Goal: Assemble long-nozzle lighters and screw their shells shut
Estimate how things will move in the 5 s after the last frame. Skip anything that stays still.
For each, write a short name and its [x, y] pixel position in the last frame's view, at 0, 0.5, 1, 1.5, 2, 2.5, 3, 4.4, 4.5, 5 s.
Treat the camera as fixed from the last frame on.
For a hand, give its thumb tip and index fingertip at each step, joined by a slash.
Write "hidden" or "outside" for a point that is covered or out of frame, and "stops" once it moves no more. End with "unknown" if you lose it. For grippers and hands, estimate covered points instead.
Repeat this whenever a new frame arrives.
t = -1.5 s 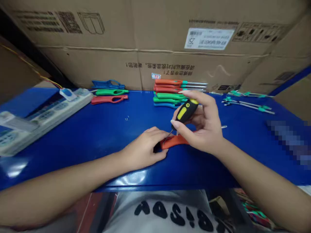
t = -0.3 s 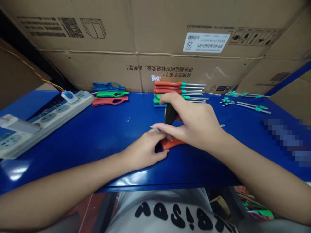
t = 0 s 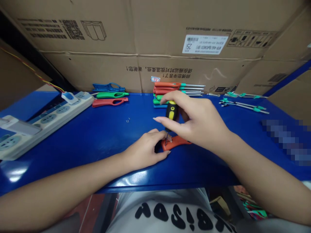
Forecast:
black and yellow screwdriver: [171, 114] [178, 121] [171, 118] [171, 119] [177, 121] [174, 126] [169, 124] [179, 121] [176, 123] [174, 121]
right hand: [160, 119]/[159, 102] [162, 126]/[162, 110] [172, 113]/[158, 97] [167, 119]/[158, 103] [163, 126]/[163, 112] [169, 125]/[159, 112] [176, 116]/[153, 110] [166, 125]/[167, 112] [169, 123]/[164, 110] [180, 114]/[159, 106]

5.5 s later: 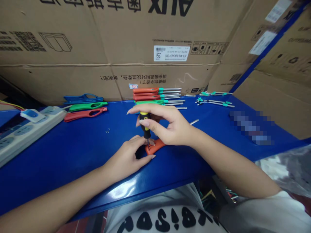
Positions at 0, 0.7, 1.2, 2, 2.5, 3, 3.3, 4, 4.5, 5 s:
black and yellow screwdriver: [145, 126] [145, 127] [144, 131] [145, 127] [148, 130] [133, 145] hidden [220, 83] [212, 90] [202, 97]
orange long-nozzle lighter: [159, 144] [161, 143] [159, 145] [153, 149] [162, 144] [160, 142] [158, 140] [160, 97] [154, 94] [153, 94]
right hand: [141, 124]/[130, 115] [146, 117]/[131, 114] [143, 126]/[126, 120] [132, 129]/[133, 121] [145, 127]/[133, 124] [129, 152]/[125, 135] [183, 83]/[184, 75] [200, 88]/[199, 86] [196, 94]/[195, 94] [191, 103]/[192, 98]

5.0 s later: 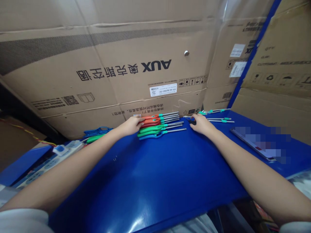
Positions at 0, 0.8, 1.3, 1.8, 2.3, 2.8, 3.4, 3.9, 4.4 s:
black and yellow screwdriver: [192, 120] [190, 127] stops
red lighter shell half: [94, 146] [94, 146] [101, 144] [101, 147] [148, 159] [144, 157] [146, 154] [147, 152] [147, 152]
red lighter shell half: [94, 148] [94, 148] [100, 147] [99, 151] [149, 162] [147, 161] [155, 172] [155, 171] [154, 166]
right hand: [191, 124]/[190, 119] [187, 121]/[189, 118] [186, 119]/[185, 117] [175, 124]/[171, 120] [160, 162]/[160, 160] [162, 161]/[166, 158] [163, 166]/[171, 163] [205, 117]/[204, 115] [211, 120]/[213, 118]

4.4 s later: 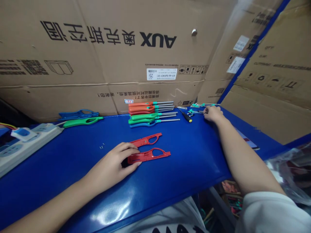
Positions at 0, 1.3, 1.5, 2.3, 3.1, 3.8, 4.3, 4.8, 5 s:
metal nozzle with green collar and wires: hidden [159, 144] [159, 148] [161, 152] stops
left hand: [140, 161]/[142, 155] [136, 150]/[137, 138] [135, 147]/[136, 147] [135, 152]/[140, 151] [137, 154]/[141, 153] [137, 152]/[140, 152] [137, 153]/[141, 154] stops
right hand: [202, 113]/[204, 111] [155, 147]/[153, 148] [158, 149]/[159, 154] [162, 157]/[164, 153] [163, 152]/[168, 156] [168, 150]/[168, 156] [170, 150]/[170, 158] stops

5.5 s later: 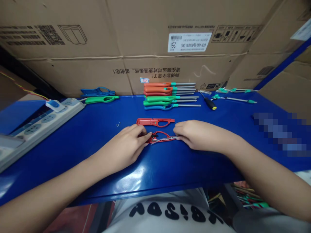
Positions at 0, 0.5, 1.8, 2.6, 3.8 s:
metal nozzle with green collar and wires: [175, 137] [170, 138] [172, 138] [170, 139] [169, 140]
left hand: [148, 143]/[154, 137] [155, 145]/[161, 136] [155, 147]/[165, 140] [154, 148]/[164, 143] [152, 149]/[162, 146]
right hand: [182, 137]/[182, 141] [170, 136]/[169, 139] [175, 139]/[175, 137] [173, 139]/[169, 141] [171, 141]/[166, 144]

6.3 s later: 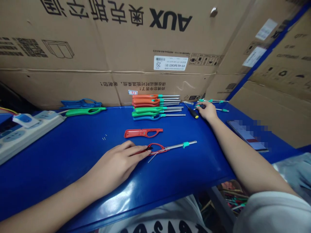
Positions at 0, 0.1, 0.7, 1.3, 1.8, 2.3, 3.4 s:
red lighter shell half: [152, 150] [151, 150] [151, 150] [151, 150] [151, 150] [149, 151] [142, 154]
metal nozzle with green collar and wires: [176, 146] [176, 146] [177, 146] [177, 146] [177, 146] [176, 146] [157, 153]
small green plastic trigger: hidden [200, 104] [177, 122] [175, 127] [174, 126] [168, 128] [151, 150]
right hand: [197, 107]/[196, 106] [198, 105]/[197, 104] [174, 118]/[177, 118] [175, 124]/[176, 123] [174, 129]/[180, 130] [172, 131]/[176, 132] [158, 150]/[157, 153]

